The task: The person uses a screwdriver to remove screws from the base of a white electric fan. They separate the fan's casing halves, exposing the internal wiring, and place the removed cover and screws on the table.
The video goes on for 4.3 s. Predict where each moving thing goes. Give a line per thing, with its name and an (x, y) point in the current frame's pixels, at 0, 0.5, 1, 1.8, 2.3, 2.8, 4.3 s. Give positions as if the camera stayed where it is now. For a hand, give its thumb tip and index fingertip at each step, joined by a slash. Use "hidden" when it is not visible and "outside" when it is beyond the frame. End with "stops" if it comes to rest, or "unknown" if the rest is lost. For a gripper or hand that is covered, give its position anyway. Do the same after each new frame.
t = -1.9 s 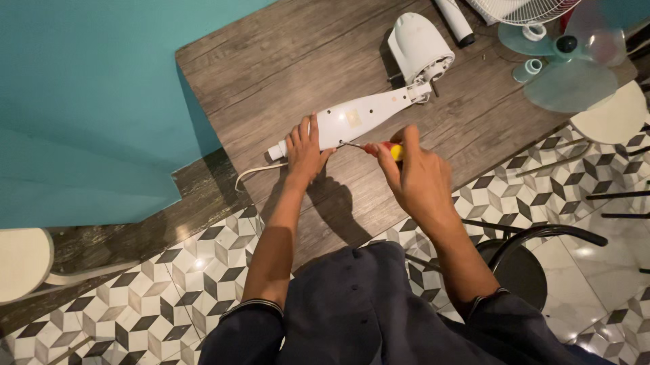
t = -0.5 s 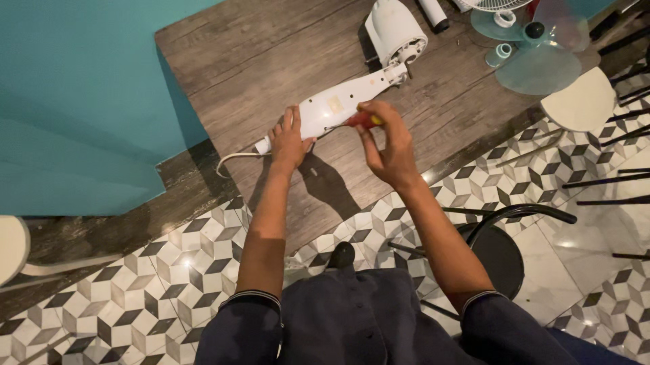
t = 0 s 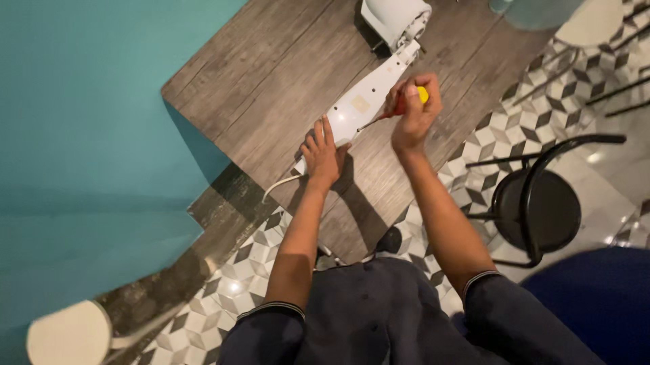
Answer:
red screwdriver with yellow cap: (394, 109) (390, 114) (390, 95) (387, 116) (393, 115) (393, 119) (397, 120)
right hand: (413, 87)/(409, 90) (419, 103)/(405, 97) (407, 80)/(404, 72) (410, 96)/(395, 104) (408, 96)/(411, 98) (402, 109)/(407, 98) (414, 103)/(413, 100)

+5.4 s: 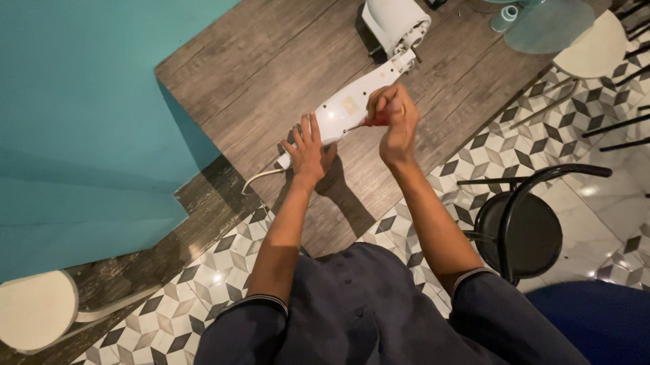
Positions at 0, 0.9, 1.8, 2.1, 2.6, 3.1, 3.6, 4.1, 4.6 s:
red screwdriver with yellow cap: (374, 120) (383, 120) (375, 124) (377, 131) (376, 128) (379, 131) (374, 130) (374, 130) (373, 141)
right hand: (400, 99)/(381, 107) (387, 121)/(409, 108) (382, 107)/(386, 96) (407, 116)/(398, 119) (425, 113)/(392, 116) (405, 134)/(394, 122) (384, 120)/(389, 114) (400, 112)/(385, 114) (408, 129)/(384, 144)

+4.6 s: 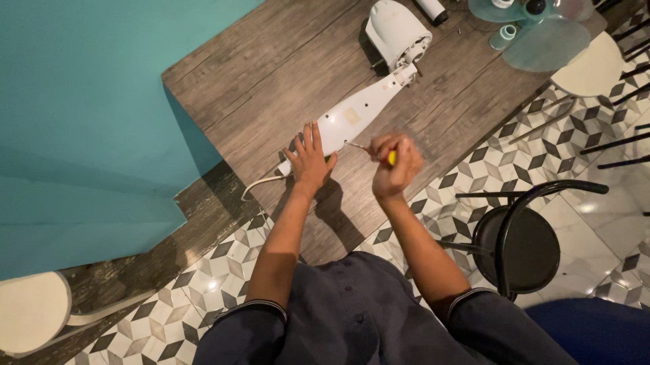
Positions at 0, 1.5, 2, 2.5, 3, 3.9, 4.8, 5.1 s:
red screwdriver with yellow cap: (373, 151) (375, 142) (378, 136) (378, 138) (384, 140) (375, 142) (381, 147) (376, 147)
right hand: (406, 141)/(383, 155) (386, 138)/(393, 129) (398, 130)/(386, 127) (407, 121)/(392, 131) (407, 138)/(405, 133) (400, 132)/(380, 136) (397, 149)/(400, 139) (404, 128)/(385, 147)

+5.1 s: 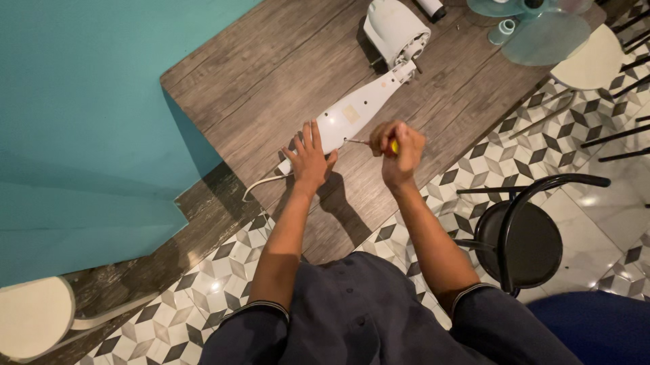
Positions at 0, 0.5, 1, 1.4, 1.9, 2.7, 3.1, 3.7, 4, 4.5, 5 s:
right hand: (403, 125)/(384, 144) (398, 144)/(382, 148) (403, 146)/(389, 146) (382, 142)/(399, 134) (389, 129)/(392, 128) (376, 137)/(403, 132) (380, 154)/(385, 135) (376, 147)/(387, 124) (376, 147)/(384, 124) (379, 144)/(387, 118) (383, 142)/(389, 116)

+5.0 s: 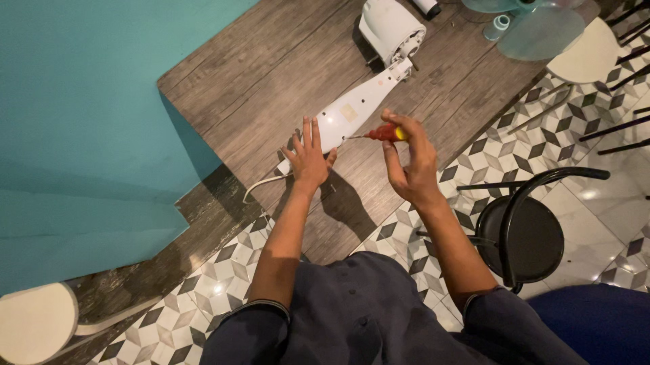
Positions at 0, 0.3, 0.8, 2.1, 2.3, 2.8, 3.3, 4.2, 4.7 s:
right hand: (383, 140)/(388, 113) (385, 135)/(406, 107) (388, 133)/(406, 107) (390, 127)/(415, 106) (396, 131)/(410, 109) (394, 132)/(409, 109) (383, 129)/(404, 105) (382, 132)/(398, 110) (382, 131)/(395, 114)

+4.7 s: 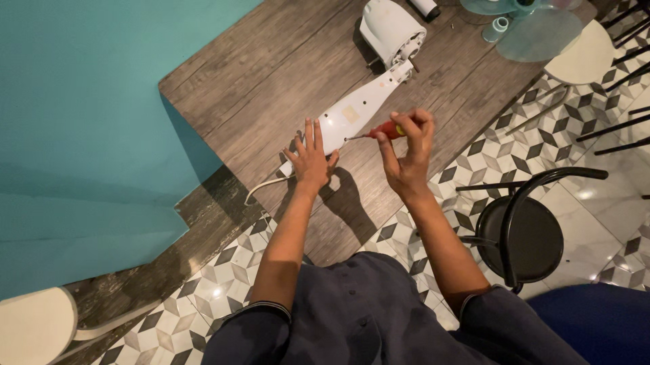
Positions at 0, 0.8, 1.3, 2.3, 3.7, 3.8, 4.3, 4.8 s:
red screwdriver with yellow cap: (381, 131) (384, 123) (387, 124) (380, 131) (379, 145) (375, 149) (383, 141) (380, 137)
right hand: (383, 133)/(395, 117) (396, 125)/(405, 99) (398, 125)/(408, 103) (411, 109)/(398, 111) (396, 140)/(389, 143) (385, 134)/(382, 153) (387, 133)/(403, 127) (382, 141)/(389, 124)

